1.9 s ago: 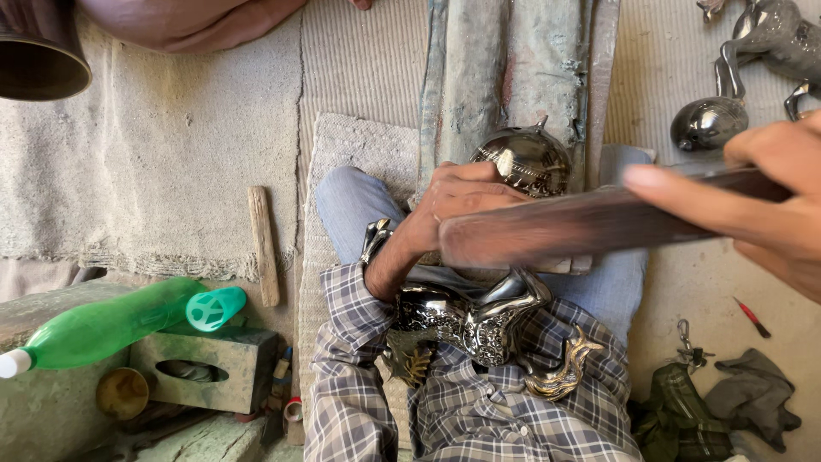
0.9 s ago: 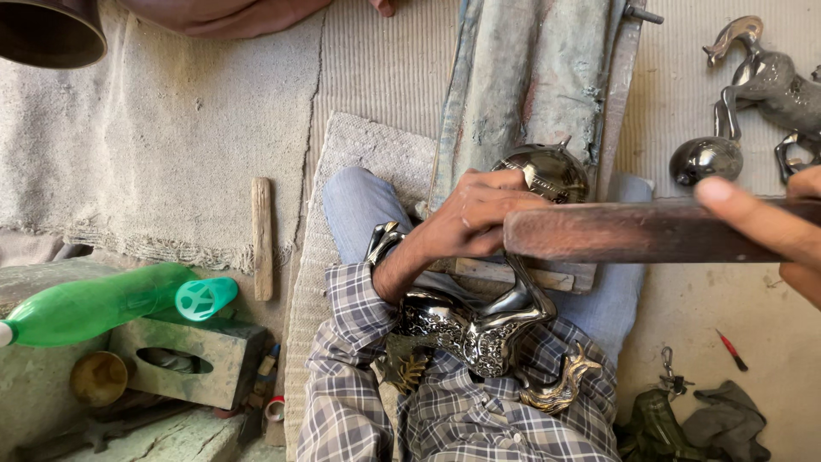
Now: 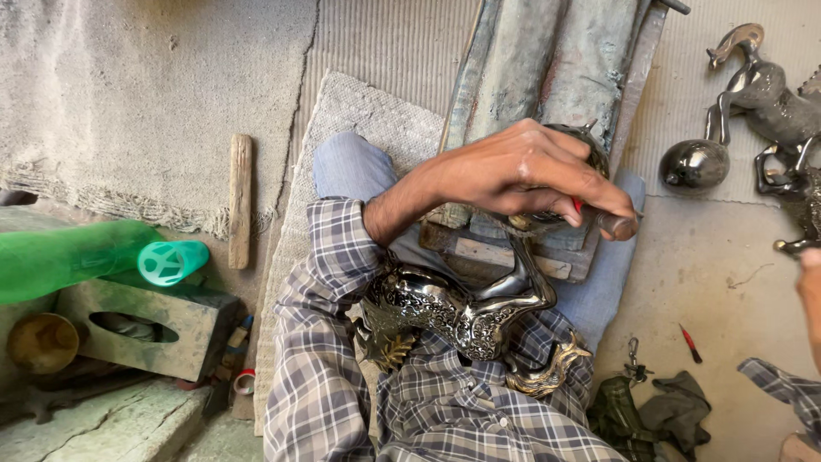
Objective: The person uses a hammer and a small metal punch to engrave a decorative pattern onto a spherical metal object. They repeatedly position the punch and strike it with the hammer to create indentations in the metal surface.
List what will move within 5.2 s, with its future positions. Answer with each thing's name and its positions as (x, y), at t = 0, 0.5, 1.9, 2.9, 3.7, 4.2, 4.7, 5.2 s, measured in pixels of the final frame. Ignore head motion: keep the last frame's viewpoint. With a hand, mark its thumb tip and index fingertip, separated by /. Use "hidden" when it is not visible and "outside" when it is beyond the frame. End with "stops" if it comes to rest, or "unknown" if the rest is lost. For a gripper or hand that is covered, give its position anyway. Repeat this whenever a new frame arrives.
dark wooden mallet: (722, 219) (733, 239) hidden (593, 230) (618, 228) (641, 229) (663, 227) (690, 231)
small metal punch with red band: (605, 221) (603, 217) (624, 207) hidden hidden hidden hidden (558, 160)
left hand: (575, 230)/(625, 202) (579, 228)/(625, 202) (589, 221)/(642, 189) (512, 220)/(529, 203) (510, 231)/(527, 196) (516, 232)/(534, 204) (520, 213)/(540, 194) (548, 187)/(576, 154)
right hand: (781, 270)/(770, 242) (793, 278)/(805, 258) (788, 269)/(755, 247) (687, 233)/(627, 204) (723, 227)/(648, 203) (734, 241)/(681, 212) (749, 240)/(698, 194) (714, 267)/(768, 219)

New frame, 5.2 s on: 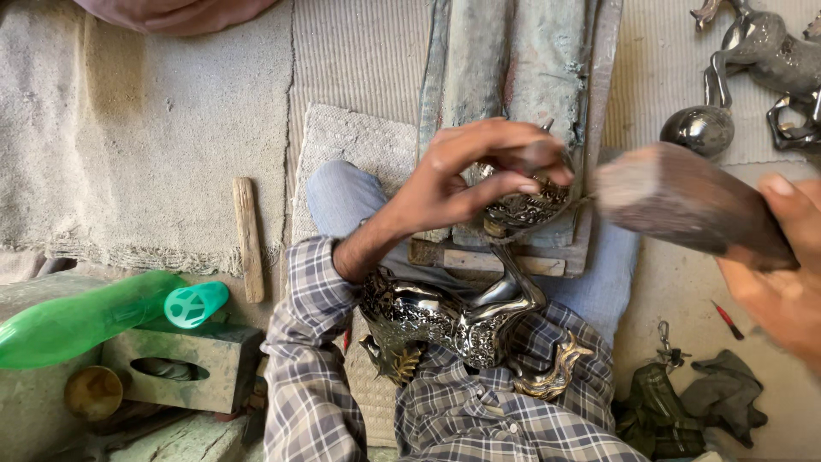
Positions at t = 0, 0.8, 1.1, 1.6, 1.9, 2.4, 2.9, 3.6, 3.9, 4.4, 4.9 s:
dark wooden mallet: (693, 205) (749, 258) (661, 193) (745, 195) (648, 207) (696, 191) (741, 213) (712, 223) (687, 207) (766, 269) (714, 148)
small metal punch with red band: (532, 157) (582, 186) (577, 189) (577, 192) (566, 192) (580, 187) (581, 161) (551, 123) (567, 140) (576, 162) (581, 165)
left hand: (529, 184)/(547, 149) (552, 212)/(604, 170) (546, 214)/(598, 175) (543, 213)/(589, 177) (543, 214)/(596, 177) (551, 212)/(600, 173) (552, 192)/(603, 140) (543, 160)/(569, 105) (550, 184)/(590, 112) (552, 195)/(603, 143) (554, 198)/(606, 146)
right hand: (726, 239)/(770, 183) (704, 251)/(724, 244) (698, 244)/(701, 216) (687, 243)/(699, 221) (700, 242)/(707, 208) (687, 262)/(687, 243) (692, 233)/(704, 236) (633, 252)/(706, 202) (620, 274)/(645, 255) (746, 233)/(752, 252) (720, 219)/(732, 207)

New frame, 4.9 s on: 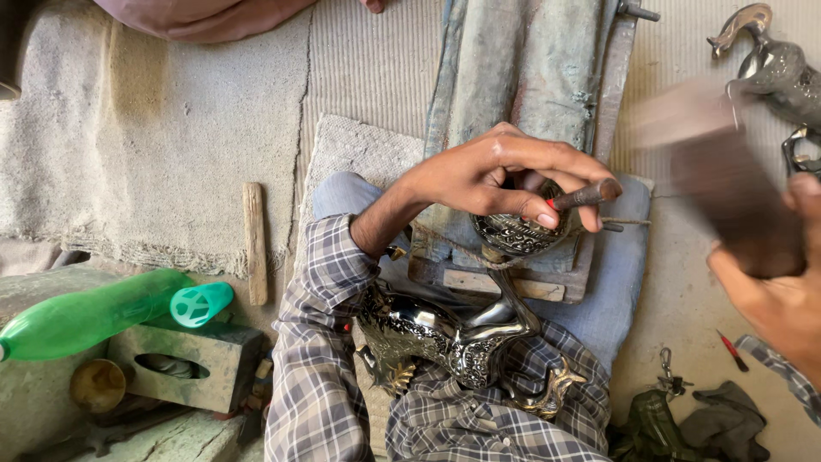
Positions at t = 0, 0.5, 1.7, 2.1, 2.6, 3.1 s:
dark wooden mallet: (725, 180) (788, 145) (729, 172) (798, 189) (799, 122) (782, 127)
small metal punch with red band: (584, 196) (585, 200) (597, 185) (605, 187) (570, 185) (573, 186)
left hand: (556, 226)/(609, 180) (554, 227)/(605, 187) (572, 216)/(631, 167) (569, 218)/(620, 168) (548, 220)/(595, 170) (548, 214)/(591, 168)
right hand: (728, 252)/(741, 241) (743, 252)/(750, 258) (747, 244)/(758, 222) (734, 237)/(763, 236) (734, 216)/(747, 187) (748, 230)/(761, 188)

